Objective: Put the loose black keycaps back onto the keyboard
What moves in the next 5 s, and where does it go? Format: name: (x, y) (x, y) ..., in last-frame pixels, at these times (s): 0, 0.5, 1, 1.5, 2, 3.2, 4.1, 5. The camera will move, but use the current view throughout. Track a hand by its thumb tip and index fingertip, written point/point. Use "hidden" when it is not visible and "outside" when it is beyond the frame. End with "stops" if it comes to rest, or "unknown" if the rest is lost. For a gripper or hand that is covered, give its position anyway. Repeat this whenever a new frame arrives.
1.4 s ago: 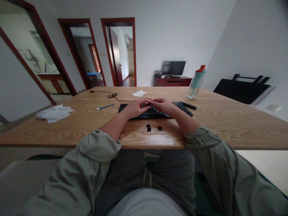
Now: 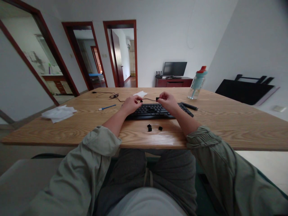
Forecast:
black keycap: (141, 101) (142, 100) (142, 101) (141, 101) (145, 104) (147, 108) hidden (150, 101)
left hand: (142, 104)/(142, 101) (143, 103)/(143, 100) (143, 104)/(145, 100) (143, 103)/(142, 101) (145, 108)/(148, 103) (150, 110)/(151, 109) (149, 106)/(149, 106) (149, 101)/(148, 101)
right hand: (157, 100)/(160, 99) (153, 102)/(153, 98) (153, 102)/(154, 100) (154, 103)/(154, 101) (154, 103)/(154, 101) (155, 104)/(154, 102) (155, 104)/(154, 102) (153, 107)/(150, 105)

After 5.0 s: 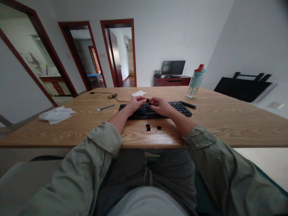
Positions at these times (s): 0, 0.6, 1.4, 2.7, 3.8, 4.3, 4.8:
black keycap: (148, 100) (146, 108) hidden hidden hidden hidden hidden
black keycap: (153, 101) (153, 102) (154, 102) hidden (149, 98) (146, 101) (144, 103)
left hand: (147, 100)/(146, 100) (148, 110)/(149, 109) (148, 110)/(147, 111) (144, 104)/(148, 102) (149, 101)/(147, 98) (146, 104)/(144, 103) (144, 110)/(144, 109)
right hand: (151, 106)/(149, 104) (153, 105)/(152, 103) (154, 106)/(153, 104) (153, 105)/(152, 105) (149, 107)/(148, 107) (175, 102)/(176, 99) (169, 103)/(167, 102)

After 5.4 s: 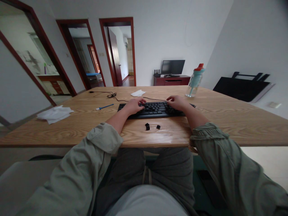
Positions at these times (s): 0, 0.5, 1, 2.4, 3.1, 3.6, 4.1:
right hand: (168, 103)/(167, 102) (157, 109)/(154, 109) (161, 106)/(158, 104) (162, 108)/(158, 108) stops

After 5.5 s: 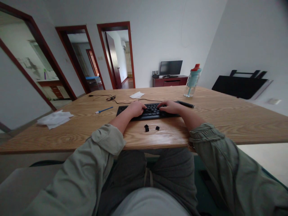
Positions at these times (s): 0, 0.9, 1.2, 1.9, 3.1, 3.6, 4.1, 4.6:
black keycap: (158, 128) (158, 128) (158, 128) hidden (148, 104) hidden hidden hidden
left hand: (142, 109)/(147, 108) (145, 110)/(148, 109) (152, 113)/(153, 112) (163, 127)/(155, 127) (148, 100)/(148, 103) (142, 104)/(142, 104) (143, 107)/(144, 106) (149, 111)/(150, 110)
right hand: (160, 109)/(157, 108) (160, 109)/(158, 108) (161, 109)/(158, 109) (161, 109)/(158, 109) (149, 105)/(147, 102) (151, 106)/(151, 106) (150, 110)/(151, 110) (149, 109)/(151, 110)

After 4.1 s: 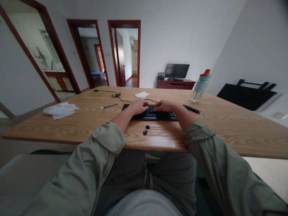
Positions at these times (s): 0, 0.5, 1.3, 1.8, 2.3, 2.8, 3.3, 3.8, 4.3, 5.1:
left hand: (149, 108)/(149, 107) (155, 112)/(155, 111) (155, 111)/(154, 111) (153, 112)/(155, 110) (153, 111)/(154, 110) (152, 111)/(155, 110) (152, 111)/(154, 111) (152, 112)/(155, 111) (148, 105)/(149, 105) (149, 111)/(153, 110)

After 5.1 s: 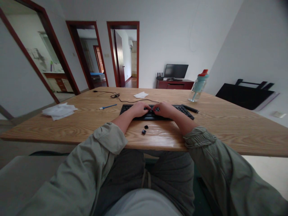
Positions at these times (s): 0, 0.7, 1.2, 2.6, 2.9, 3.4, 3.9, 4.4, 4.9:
left hand: (148, 111)/(152, 110) (148, 111)/(152, 110) (149, 112)/(154, 112) (146, 109)/(151, 106) (151, 111)/(156, 108) (156, 115)/(156, 110) (155, 118)/(154, 109) (152, 126)/(149, 118) (146, 125)/(144, 124)
right hand: (156, 112)/(153, 112) (157, 112)/(153, 113) (158, 112)/(154, 111) (163, 106)/(160, 106) (165, 104)/(162, 105) stops

